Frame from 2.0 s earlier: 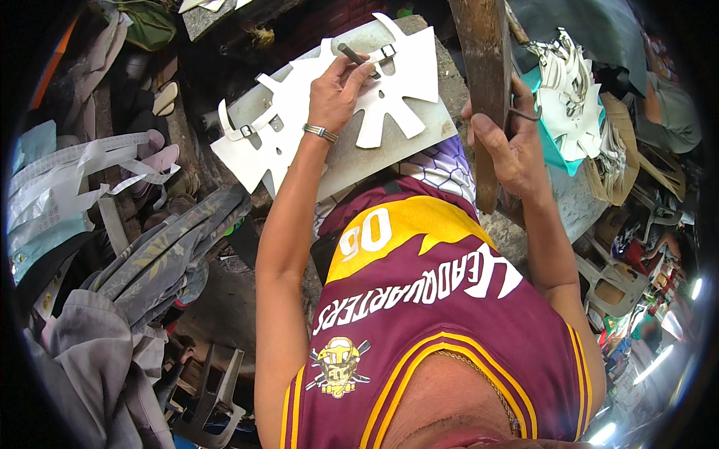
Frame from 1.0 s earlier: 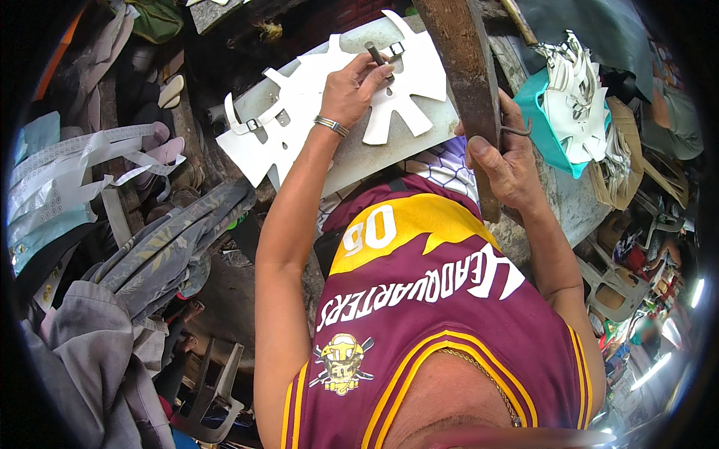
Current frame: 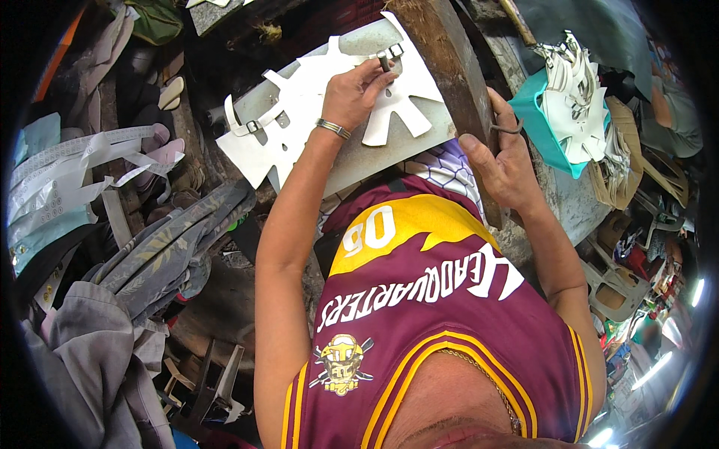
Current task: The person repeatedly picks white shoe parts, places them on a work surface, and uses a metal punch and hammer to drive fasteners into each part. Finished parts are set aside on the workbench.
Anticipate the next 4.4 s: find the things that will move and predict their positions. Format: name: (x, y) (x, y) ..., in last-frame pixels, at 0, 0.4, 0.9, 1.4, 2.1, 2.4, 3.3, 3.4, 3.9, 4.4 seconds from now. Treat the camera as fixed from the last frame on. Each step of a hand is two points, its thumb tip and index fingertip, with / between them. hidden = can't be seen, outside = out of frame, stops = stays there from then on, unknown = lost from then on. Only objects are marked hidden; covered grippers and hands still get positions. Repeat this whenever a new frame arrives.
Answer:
metal hole punch: (384, 64) (393, 67) (394, 66) (378, 58) (360, 67) (318, 64) (361, 65) stops
wooden club with bent nail: (461, 88) (459, 85) (616, 138) (499, 90) (467, 96) (440, 78) (516, 91) (523, 94) (522, 92) (511, 89)
left hand: (393, 77)/(388, 70) (394, 81)/(391, 71) (396, 80)/(390, 70) (384, 65)/(374, 66) (362, 75)/(363, 71) (328, 66)/(330, 59) (370, 73)/(368, 65) stops
right hand: (462, 143)/(482, 86) (467, 141)/(483, 74) (642, 154)/(619, 63) (483, 115)/(518, 52) (463, 138)/(488, 84) (437, 132)/(460, 76) (485, 133)/(486, 100) (485, 138)/(485, 103) (481, 149)/(481, 113) (472, 151)/(475, 113)

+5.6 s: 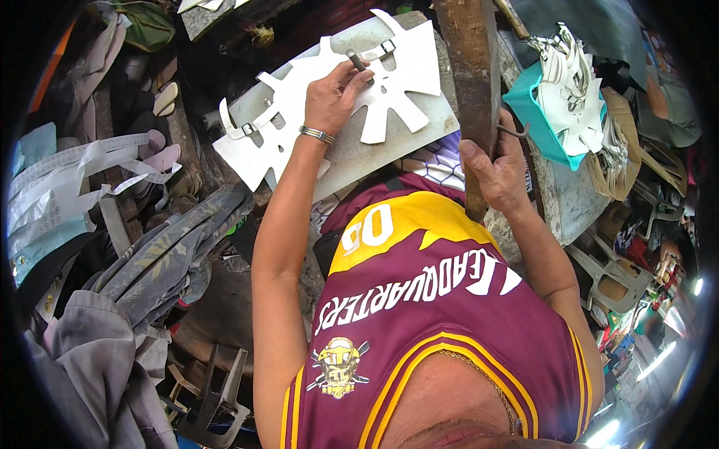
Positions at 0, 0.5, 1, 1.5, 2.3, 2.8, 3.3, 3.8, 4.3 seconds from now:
metal hole punch: (358, 64) (367, 67) (370, 67) (341, 54) (224, 126) (226, 134) (239, 130) (256, 127) (290, 133)
wooden club with bent nail: (475, 84) (433, 82) (599, 180) (502, 76) (407, 83) (392, 87) (391, 86) (383, 93) (378, 103)
left hand: (368, 74)/(363, 66) (375, 81)/(369, 73) (377, 81)/(369, 72) (355, 60)/(347, 60) (241, 127)/(236, 117) (239, 134)/(235, 125) (252, 131)/(250, 124) (255, 125)/(264, 118) (299, 128)/(302, 126)
right hand: (460, 147)/(472, 107) (452, 155)/(469, 93) (597, 209)/(569, 87) (480, 123)/(522, 54) (412, 127)/(428, 83) (405, 132)/(419, 92) (405, 132)/(419, 93) (417, 135)/(427, 108) (320, 157)/(323, 133)

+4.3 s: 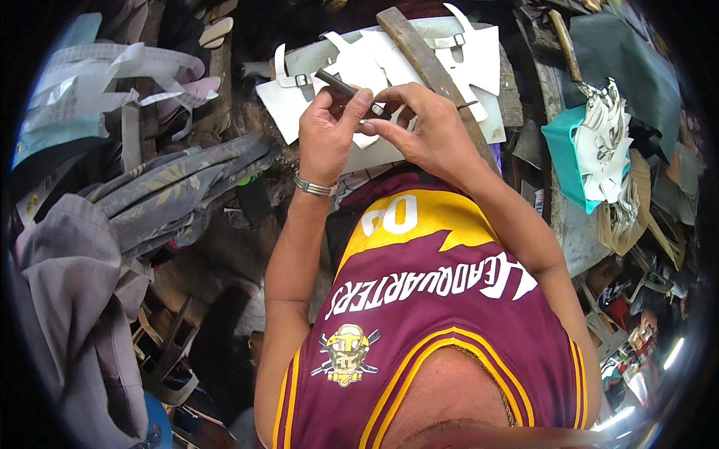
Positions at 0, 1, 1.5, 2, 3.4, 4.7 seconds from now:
metal hole punch: (352, 94) (299, 179) (298, 181) (311, 192) (274, 139) (261, 136)
left hand: (363, 93)/(363, 92) (311, 178)/(309, 187) (310, 180)/(306, 189) (313, 181)/(303, 194) (281, 136)/(285, 140) (257, 148)/(250, 135)
right hand: (375, 126)/(384, 105) (319, 199)/(318, 200) (316, 200)/(315, 203) (316, 204)/(321, 199) (321, 222)/(311, 207) (345, 225)/(335, 215)

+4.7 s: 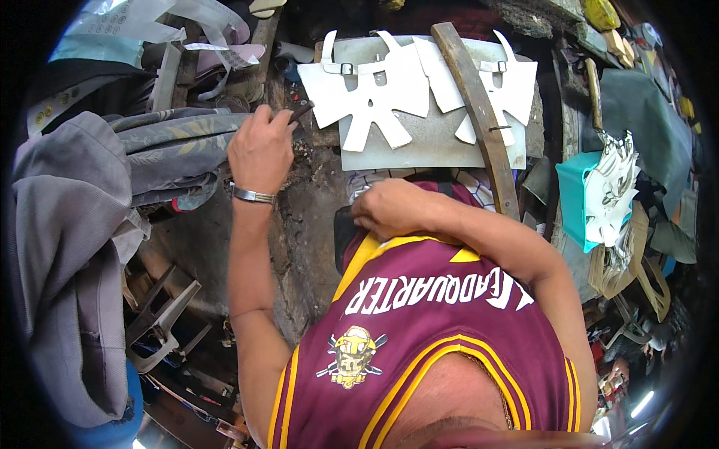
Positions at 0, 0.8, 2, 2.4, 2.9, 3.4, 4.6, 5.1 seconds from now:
metal hole punch: (297, 113) (366, 72) (362, 73) (368, 72) (372, 82) (355, 71) (367, 74) (373, 80)
wooden club with bent nail: (481, 112) (482, 111) (490, 114) (479, 105) (446, 91) (512, 175) (461, 120) (469, 108)
left hand: (290, 124)/(286, 109) (373, 81)/(375, 73) (371, 80)/(372, 71) (375, 71)/(379, 67) (373, 78)/(379, 76) (362, 78)/(364, 70) (373, 83)/(376, 76) (378, 92)/(379, 82)
right hand: (359, 219)/(350, 208) (478, 156)/(507, 136) (479, 189)/(495, 164) (453, 151)/(470, 115) (422, 119)/(437, 81) (523, 234)/(526, 201) (479, 205)/(483, 159) (479, 185)/(489, 126)

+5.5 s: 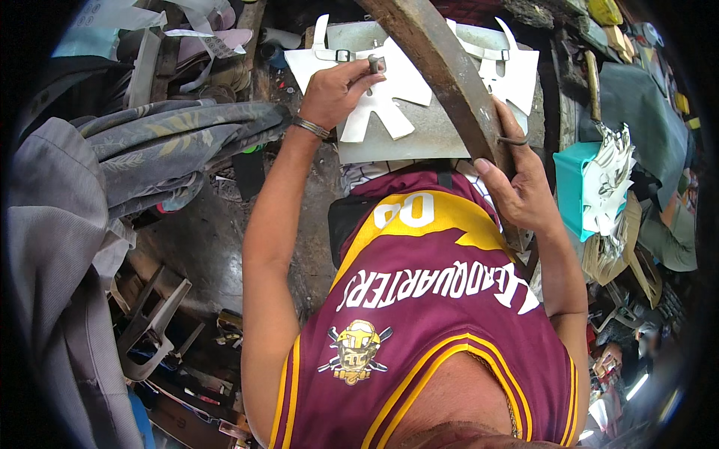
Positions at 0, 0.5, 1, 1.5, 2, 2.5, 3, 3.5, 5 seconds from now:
metal hole punch: (375, 66) (374, 66) (354, 56) (332, 48) (346, 61) (347, 60) (350, 62) (358, 66) outside
wooden club with bent nail: (458, 90) (423, 87) (420, 95) (490, 79) (463, 85) (447, 87) (433, 87) (601, 177) (442, 184)
white sandal upper with buckle: (368, 85) (368, 85) (368, 85) (368, 85) (368, 85) (368, 85) (368, 85) (368, 85) (487, 76)
left hand: (377, 79)/(377, 68) (378, 80)/(373, 70) (380, 79)/(375, 69) (346, 54)/(346, 50) (356, 72)/(355, 62) (357, 74)/(357, 65) (361, 75)/(359, 68) (367, 79)/(361, 70) outside
right hand: (480, 165)/(492, 98) (466, 152)/(472, 89) (458, 152)/(461, 88) (487, 136)/(514, 69) (465, 151)/(489, 81) (457, 154)/(476, 86) (451, 156)/(463, 86) (619, 207)/(588, 103) (539, 122)/(532, 115)

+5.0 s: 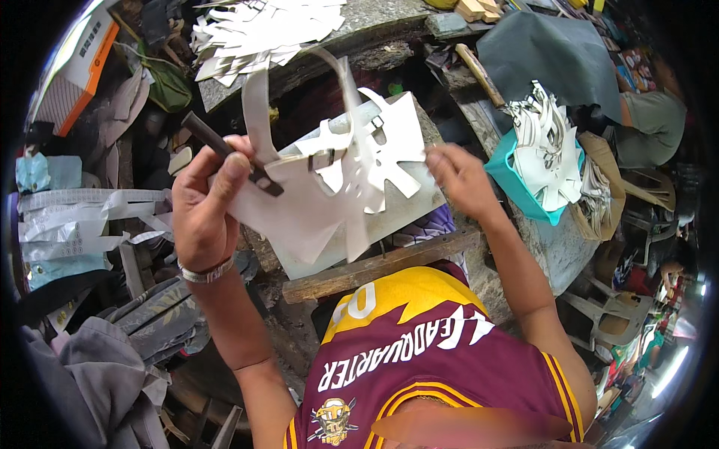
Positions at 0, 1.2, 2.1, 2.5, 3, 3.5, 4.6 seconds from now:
metal hole punch: (233, 154) (296, 173) (305, 179) (304, 179) (306, 177) stops
white sandal upper with buckle: (320, 191) (545, 161) hidden hidden hidden hidden hidden
left hand: (238, 161)/(248, 149) (301, 169)/(303, 161) (311, 176)/(314, 177) (311, 176)/(311, 177) (312, 176)/(312, 174) stops
right hand: (430, 163)/(426, 159) (583, 137)/(594, 125) (289, 13)/outside (297, 8)/outside outside (293, 1)/outside (286, 11)/(271, 11)

